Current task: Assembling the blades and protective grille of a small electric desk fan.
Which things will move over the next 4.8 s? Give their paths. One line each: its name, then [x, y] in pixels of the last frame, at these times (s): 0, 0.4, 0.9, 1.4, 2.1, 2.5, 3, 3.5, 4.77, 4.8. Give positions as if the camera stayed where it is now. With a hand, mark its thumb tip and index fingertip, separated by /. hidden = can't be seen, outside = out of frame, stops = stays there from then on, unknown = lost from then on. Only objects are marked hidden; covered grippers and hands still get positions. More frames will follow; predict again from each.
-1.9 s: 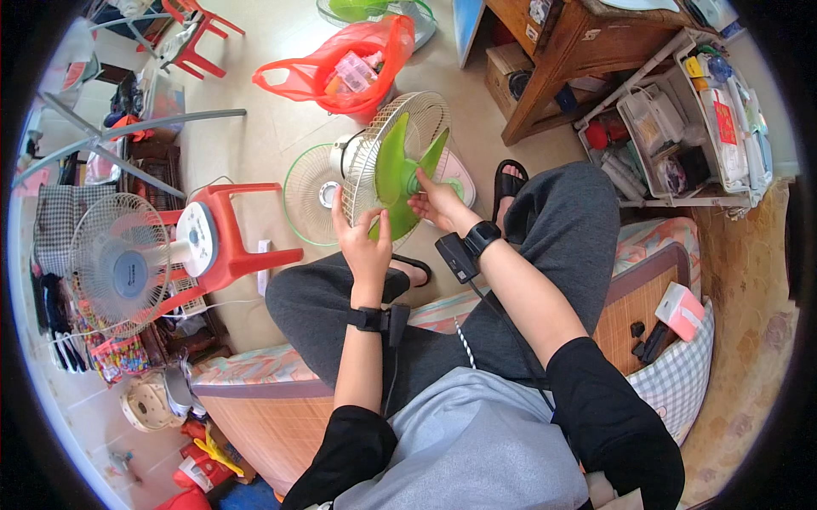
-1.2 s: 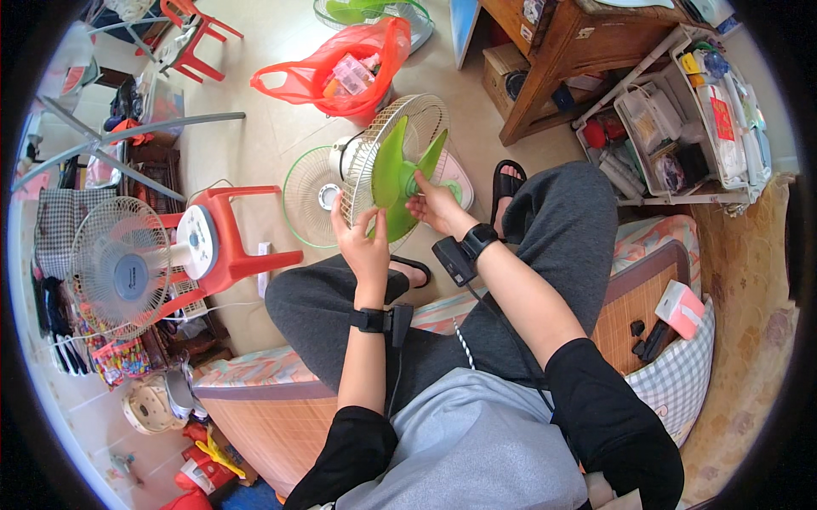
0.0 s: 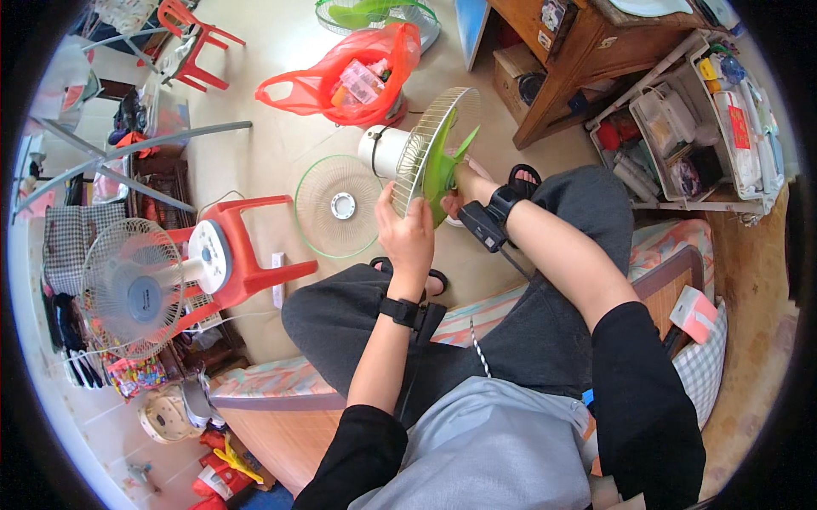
desk fan with green blades and pink base: [425, 156] [432, 151] [429, 150] [429, 150] [431, 152] [409, 156] [406, 168] [410, 174] [424, 162] [425, 161]
green blade locking cap: [453, 176] [457, 168] [455, 166] [454, 166] [457, 170] [440, 170] [437, 177] [443, 182] [454, 176] [456, 176]
left hand: [424, 204]/[419, 200] [437, 200]/[432, 195] [441, 203]/[434, 198] [440, 202]/[433, 198] [441, 206]/[434, 200] [416, 206]/[408, 203] [413, 215]/[406, 212] [423, 217]/[416, 216] [442, 209]/[435, 208] [443, 209]/[436, 208]
right hand: [453, 154]/[444, 180] [455, 152]/[446, 168] [453, 147]/[448, 171] [464, 144]/[447, 172] [462, 159]/[451, 183] [447, 156]/[443, 173] [441, 163]/[433, 187] [451, 164]/[447, 198] [460, 172]/[462, 178] [460, 172]/[463, 176]

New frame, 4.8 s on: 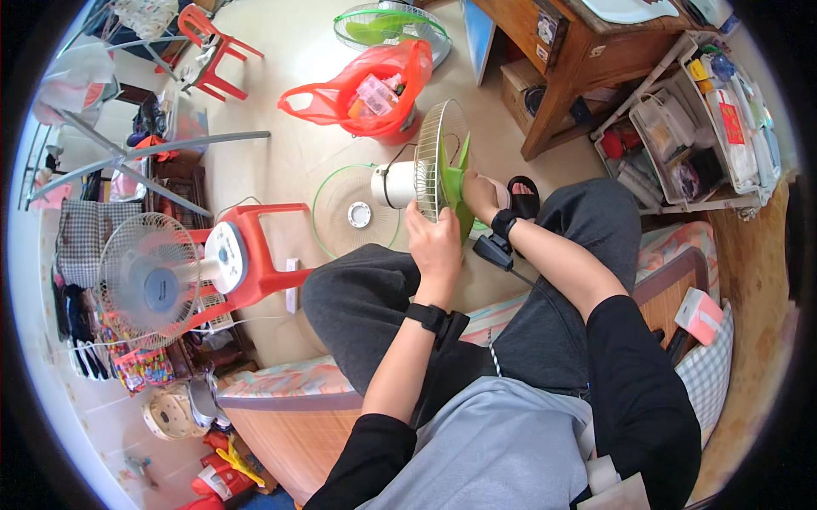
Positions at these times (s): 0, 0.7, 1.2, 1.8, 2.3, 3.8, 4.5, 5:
desk fan with green blades and pink base: [434, 171] [434, 172] [434, 171] [430, 171] [431, 173] [456, 178] stops
green blade locking cap: [463, 186] [464, 184] [462, 183] [461, 187] [458, 188] [479, 194] stops
left hand: [450, 213]/[444, 212] [447, 213]/[443, 209] [452, 217]/[447, 213] [447, 210]/[439, 207] [446, 213]/[437, 209] [466, 226]/[461, 220] [464, 222]/[459, 217] [470, 220]/[465, 216]
right hand: [467, 182]/[471, 186] [460, 181]/[459, 193] [464, 173]/[462, 198] [456, 177]/[456, 192] [455, 177]/[450, 184] [478, 211]/[490, 204] [477, 212]/[487, 199] [477, 174]/[472, 211]

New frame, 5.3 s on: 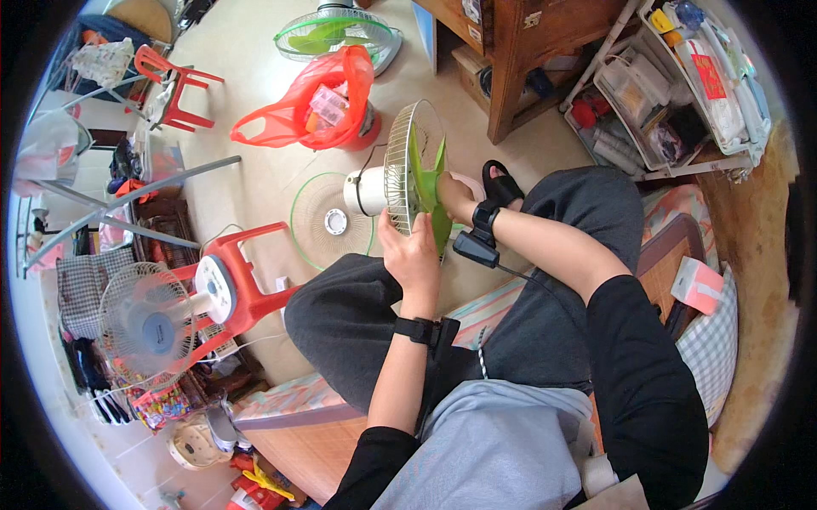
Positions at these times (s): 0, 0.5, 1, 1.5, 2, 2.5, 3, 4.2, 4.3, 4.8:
desk fan with green blades and pink base: [411, 177] [407, 179] [409, 179] [393, 180] [385, 179] [407, 174] [404, 177] [400, 176] [384, 182] [382, 178]
green blade locking cap: [438, 187] [434, 189] [438, 190] [420, 189] [416, 187] [436, 186] [431, 187] [428, 183] [411, 186] [408, 183]
left hand: [425, 219]/[419, 215] [431, 222]/[420, 216] [429, 224]/[421, 221] [406, 218]/[398, 218] [397, 220]/[390, 219] [427, 221]/[421, 218] [420, 221]/[412, 219] [417, 220]/[408, 222] [403, 225]/[396, 229] [397, 218]/[389, 219]
right hand: [445, 177]/[444, 195] [439, 185]/[446, 187] [436, 177]/[432, 195] [427, 182]/[434, 188] [431, 172]/[438, 186] [437, 184]/[431, 198] [439, 181]/[444, 183] [433, 176]/[435, 184] [425, 188]/[429, 183] [422, 170]/[422, 191]

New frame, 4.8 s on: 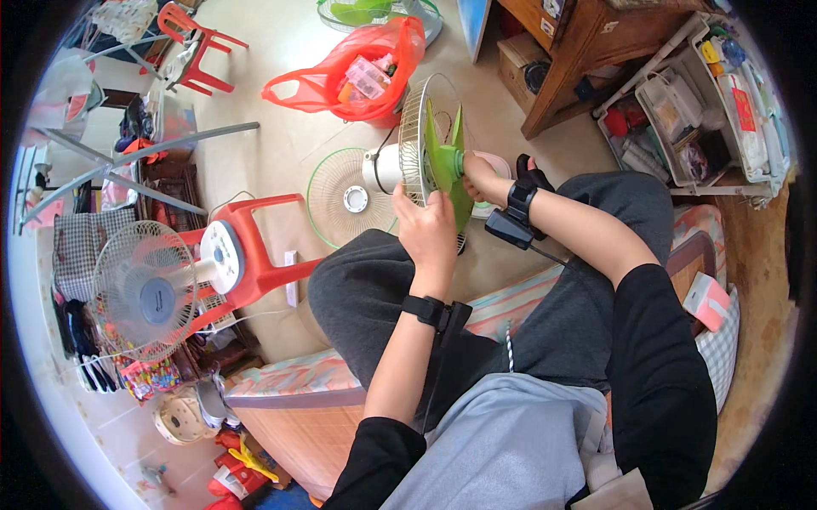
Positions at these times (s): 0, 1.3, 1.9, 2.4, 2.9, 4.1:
desk fan with green blades and pink base: [426, 154] [439, 164] [433, 166] [433, 173] [435, 171] [420, 171]
green blade locking cap: [458, 162] [518, 156] stops
left hand: [442, 196]/[434, 196] [428, 194]/[417, 192] [421, 195]/[409, 199] [415, 206]/[404, 209] [415, 204]/[405, 207] [394, 202]/[385, 202]
right hand: [464, 153]/[461, 174] [509, 176]/[519, 176] outside outside outside [488, 136]/[483, 141]

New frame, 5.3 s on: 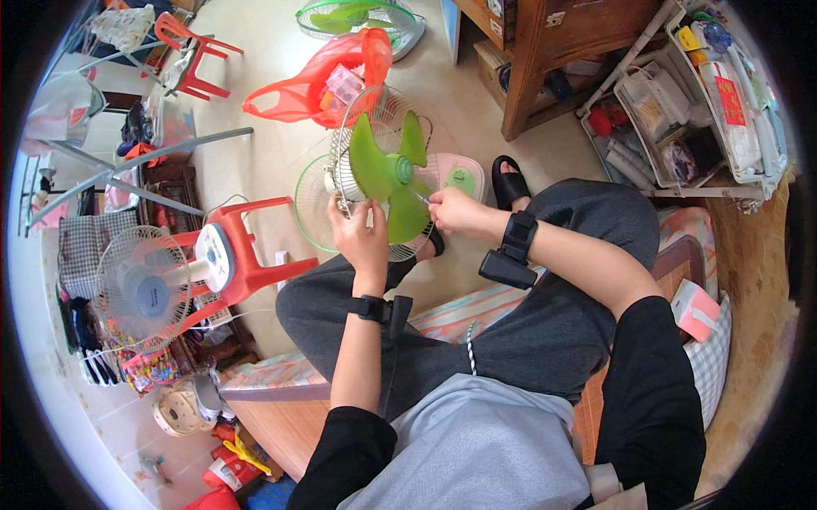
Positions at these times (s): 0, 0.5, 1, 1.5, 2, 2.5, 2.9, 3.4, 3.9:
desk fan with green blades and pink base: [386, 170] [389, 168] [389, 168] [401, 162] [395, 165] [392, 164] [391, 163] [383, 165] [373, 171]
thin metal tool: [420, 196] [417, 201] [422, 195] [425, 198] [431, 165] [420, 194] [419, 198] [418, 185] [408, 183]
left hand: [373, 206]/[367, 203] [379, 203]/[372, 201] [382, 203]/[375, 200] [395, 197]/[388, 193] [383, 203]/[376, 199] [383, 201]/[377, 198] [384, 199]/[378, 197] [367, 196]/[361, 194] [351, 205]/[345, 204]
right hand: [427, 208]/[426, 217] [420, 218]/[417, 221] [430, 210]/[424, 216] [428, 214]/[421, 217] [446, 182]/[450, 181] [423, 207]/[423, 216] [420, 212]/[418, 219] [433, 194]/[434, 196] [419, 187]/[425, 191]

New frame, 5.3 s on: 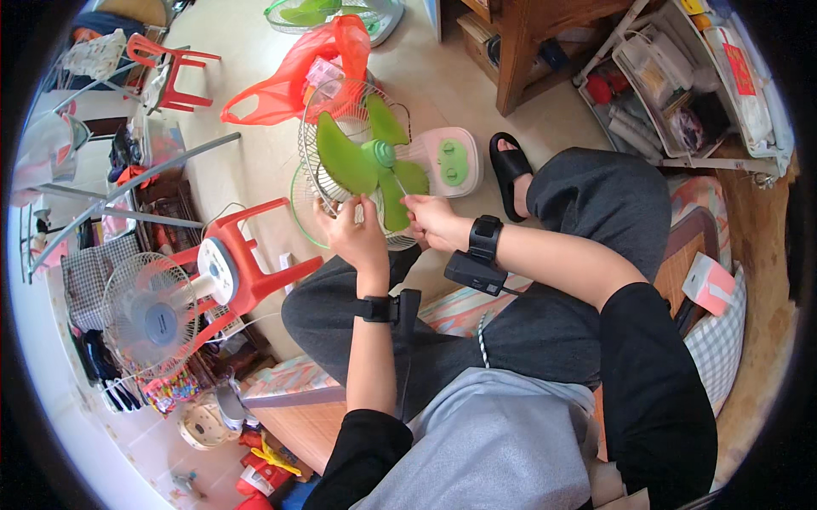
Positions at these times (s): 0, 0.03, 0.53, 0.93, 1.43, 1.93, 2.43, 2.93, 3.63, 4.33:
desk fan with green blades and pink base: [368, 159] [368, 159] [364, 161] [378, 155] [377, 158] [375, 157] [381, 151] [385, 152] [379, 153] [368, 161]
thin metal tool: [401, 186] [401, 186] [403, 169] [413, 170] [412, 181] [411, 181] [413, 158] [408, 178] [407, 171] [397, 179]
left hand: [361, 199]/[353, 196] [362, 197]/[354, 194] [355, 196]/[348, 193] [372, 192]/[367, 190] [379, 198]/[370, 196] [377, 196]/[369, 193] [379, 188]/[372, 185] [392, 192]/[383, 191] [377, 190]/[369, 188] [373, 204]/[366, 204]
right hand: [407, 197]/[401, 204] [406, 197]/[400, 204] [413, 176]/[426, 179] [420, 179]/[433, 183] [419, 190]/[425, 200] [414, 188]/[418, 203] [431, 173]/[429, 170] [404, 194]/[404, 201] [407, 177]/[415, 199] [394, 185]/[396, 195]

